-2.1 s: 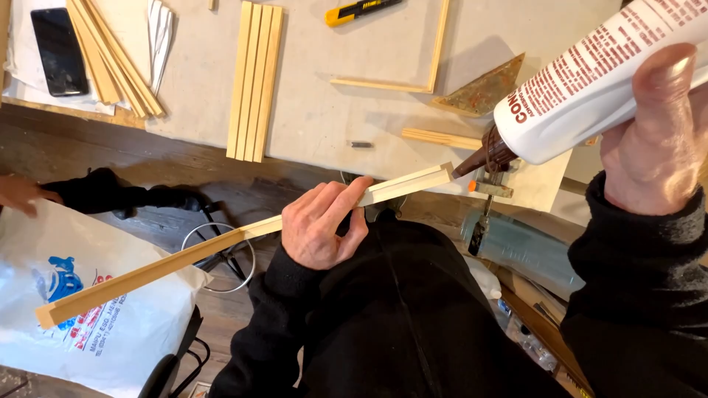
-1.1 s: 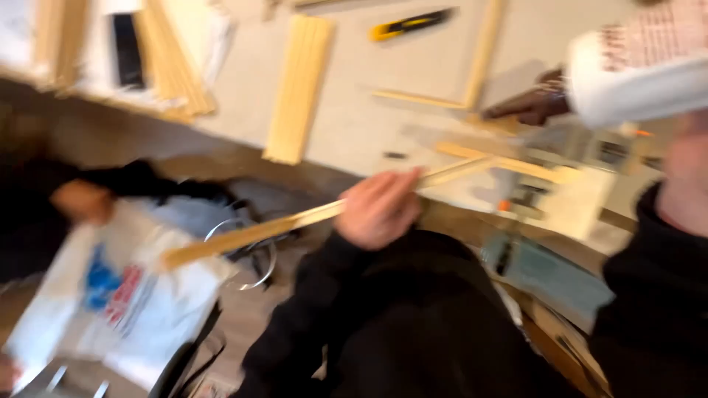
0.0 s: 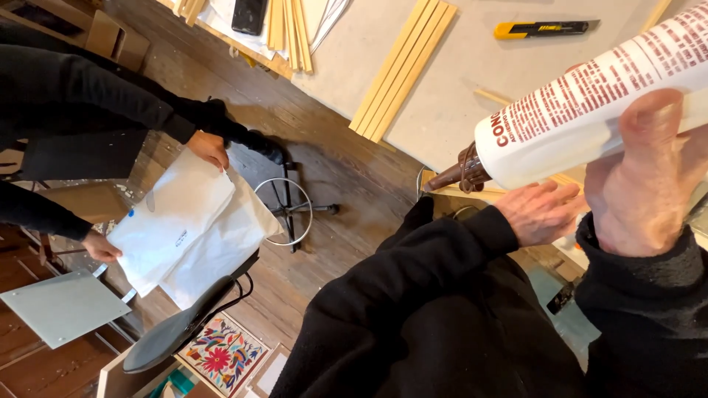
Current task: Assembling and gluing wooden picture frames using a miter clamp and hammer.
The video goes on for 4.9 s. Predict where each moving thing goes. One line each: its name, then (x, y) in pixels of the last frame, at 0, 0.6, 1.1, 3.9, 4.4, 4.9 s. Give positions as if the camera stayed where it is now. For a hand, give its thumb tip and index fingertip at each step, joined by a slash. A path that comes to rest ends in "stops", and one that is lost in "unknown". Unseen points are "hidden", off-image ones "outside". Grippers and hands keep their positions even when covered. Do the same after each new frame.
white glue bottle with brown nozzle: (586, 114) (589, 114) (588, 111) outside outside outside
L-shaped wooden frame half: (478, 193) (479, 194) (478, 195) (398, 118) stops
L-shaped wooden frame half: (492, 96) (492, 96) (492, 96) (473, 155) (416, 175) (405, 170)
left hand: (569, 220)/(579, 200) (568, 220)/(584, 199) (567, 221)/(585, 198) (575, 184)/(633, 163) (519, 208)/(567, 196) (503, 208)/(557, 197)
right hand: (650, 125)/(611, 84) (654, 121)/(633, 79) (636, 113)/(624, 85) outside outside outside

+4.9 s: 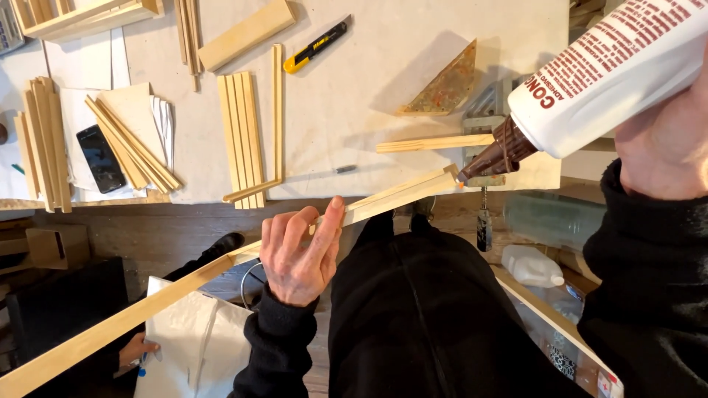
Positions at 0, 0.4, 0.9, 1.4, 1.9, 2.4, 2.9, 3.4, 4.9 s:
white glue bottle with brown nozzle: (606, 72) (608, 70) (517, 81) (402, 102) (409, 99) (402, 99) (389, 95) outside hidden
L-shaped wooden frame half: (230, 259) (229, 263) (320, 222) (366, 203) (368, 203) (367, 203) (365, 200) (263, 259) (183, 331)
left hand: (331, 224)/(339, 199) (331, 226)/(339, 201) (405, 192)/(420, 155) (442, 186)/(445, 149) (443, 185)/(451, 149) (437, 184)/(451, 148) (432, 179)/(449, 145) (346, 225)/(348, 186) (273, 287)/(261, 263)
right hand: outside/(649, 36) outside/(657, 32) (557, 52)/(524, 22) (477, 92)/(409, 76) (473, 81)/(416, 72) (469, 89)/(410, 69) (446, 88)/(397, 62) outside (381, 218)/(350, 213)

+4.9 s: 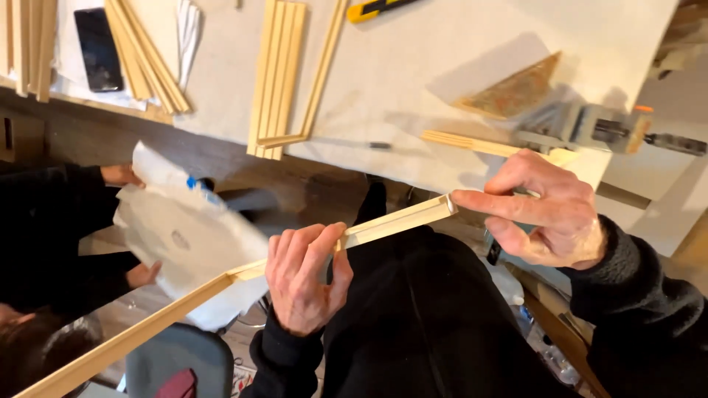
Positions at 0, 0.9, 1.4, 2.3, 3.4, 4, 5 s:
L-shaped wooden frame half: (231, 275) (274, 312) (277, 317) (283, 318) (287, 319) (295, 312) (439, 206)
left hand: (338, 252)/(338, 224) (376, 286)/(380, 259) (379, 289)/(384, 264) (387, 293)/(393, 269) (393, 291)/(400, 268) (401, 286)/(406, 260) (402, 45)/(456, 58)
right hand: (490, 211)/(466, 196) (538, 254)/(520, 244) (561, 275)/(545, 272) (559, 272)/(538, 257) (569, 273)/(549, 262) (629, 280)/(599, 278) (565, 161)/(587, 96)

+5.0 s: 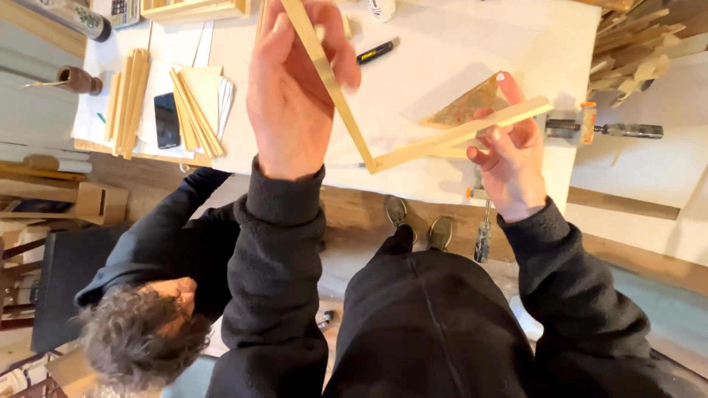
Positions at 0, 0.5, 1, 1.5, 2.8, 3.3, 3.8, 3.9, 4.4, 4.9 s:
L-shaped wooden frame half: (372, 166) (341, 188) (313, 207) (307, 210) (300, 211) stops
left hand: (279, 22)/(318, 29) (417, 190)/(460, 146) (390, 223)/(423, 195) (385, 229)/(418, 199) (381, 226)/(411, 198) stops
right hand: (492, 132)/(506, 82) (442, 169)/(477, 113) (507, 211)/(494, 194) (494, 228)/(478, 217) (493, 219)/(474, 210) (486, 218)/(472, 204) (482, 220)/(468, 203) (484, 217)/(469, 200) (487, 215)/(475, 200) (497, 218)/(482, 202)

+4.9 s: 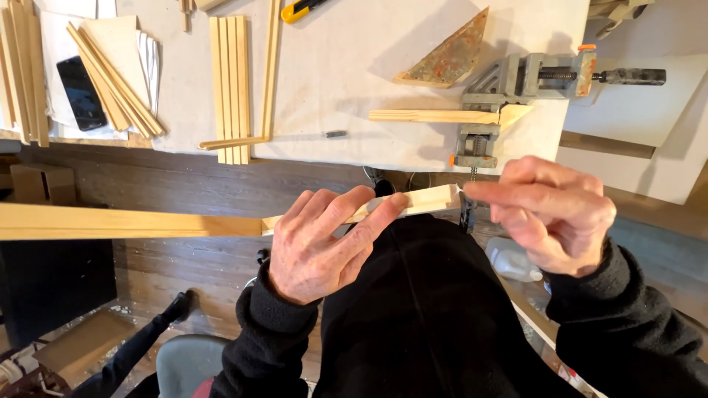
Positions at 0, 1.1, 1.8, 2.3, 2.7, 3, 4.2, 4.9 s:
L-shaped wooden frame half: (265, 137) (265, 137) (256, 170) (213, 157) (184, 219) (156, 256) (150, 264) (151, 263)
L-shaped wooden frame half: (262, 227) (567, 12) outside outside stops
left hand: (366, 229)/(399, 195) (332, 117)/(323, 89) (282, 75)/(268, 52) (266, 96)/(263, 47) (310, 172)/(309, 143) (293, 211)/(295, 181) (294, 222)/(291, 195) (294, 222)/(290, 195)
right hand: (496, 210)/(477, 190) (545, 49)/outside (542, 30)/outside (582, 18)/outside (412, 134)/(397, 120) (381, 170)/(366, 154) (381, 179)/(361, 172) (381, 179)/(368, 171)

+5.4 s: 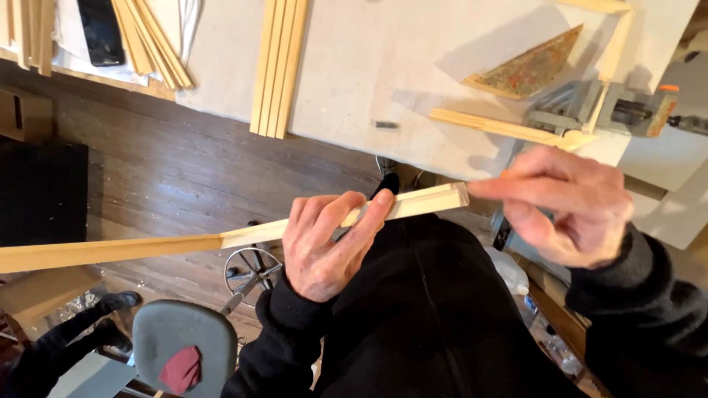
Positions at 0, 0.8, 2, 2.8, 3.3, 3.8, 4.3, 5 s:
L-shaped wooden frame half: (221, 240) (224, 237) (304, 183) (281, 222) stops
left hand: (374, 217)/(385, 193) (377, 216)/(391, 192) (30, 180)/outside (387, 205)/(409, 177) (387, 209)/(413, 181) (391, 214)/(413, 187) (388, 212)/(411, 184) (391, 209)/(414, 180)
right hand: (498, 205)/(483, 192) (511, 216)/(490, 202) (439, 152)/(469, 61) (492, 190)/(476, 174) (491, 207)/(477, 201) (495, 201)/(478, 186) (504, 217)/(485, 208) (484, 204)/(471, 183)

